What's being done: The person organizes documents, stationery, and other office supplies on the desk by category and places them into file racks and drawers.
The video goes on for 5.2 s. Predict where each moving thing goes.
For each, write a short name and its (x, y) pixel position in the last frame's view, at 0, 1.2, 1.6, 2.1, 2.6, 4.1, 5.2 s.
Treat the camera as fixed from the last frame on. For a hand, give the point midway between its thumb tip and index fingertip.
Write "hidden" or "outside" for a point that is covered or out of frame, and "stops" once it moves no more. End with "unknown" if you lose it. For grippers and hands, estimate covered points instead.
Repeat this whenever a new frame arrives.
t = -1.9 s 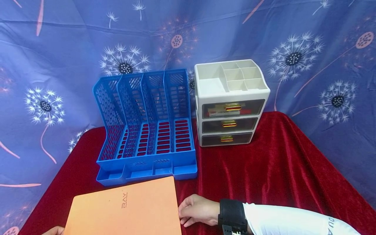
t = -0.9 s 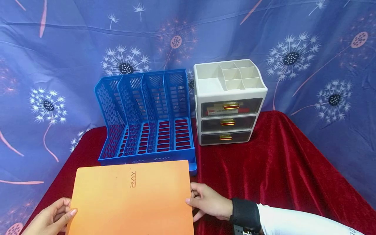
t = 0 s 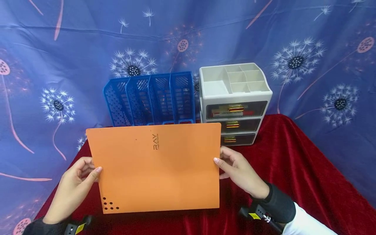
orange file folder: (157, 168) (169, 136) (177, 102) (171, 90) (167, 91) (176, 109) (193, 135)
left hand: (100, 168) (105, 132) (102, 122) (154, 133) (144, 134) (136, 133) (148, 142)
right hand: (216, 161) (238, 133) (247, 125) (242, 128) (233, 129) (241, 142) (240, 136)

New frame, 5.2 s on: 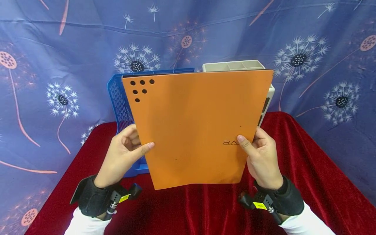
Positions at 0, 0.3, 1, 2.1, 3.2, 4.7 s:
orange file folder: (197, 129) (200, 126) (202, 126) (180, 106) (140, 76) (167, 94)
left hand: (153, 136) (145, 122) (160, 139) (144, 133) (136, 121) (171, 119)
right hand: (242, 131) (244, 132) (246, 131) (243, 134) (234, 152) (234, 157)

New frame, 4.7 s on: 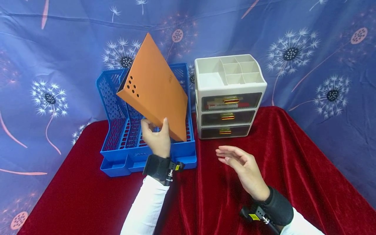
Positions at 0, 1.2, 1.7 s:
orange file folder: (157, 91) (168, 99) (169, 100)
left hand: (163, 117) (175, 125) (176, 124)

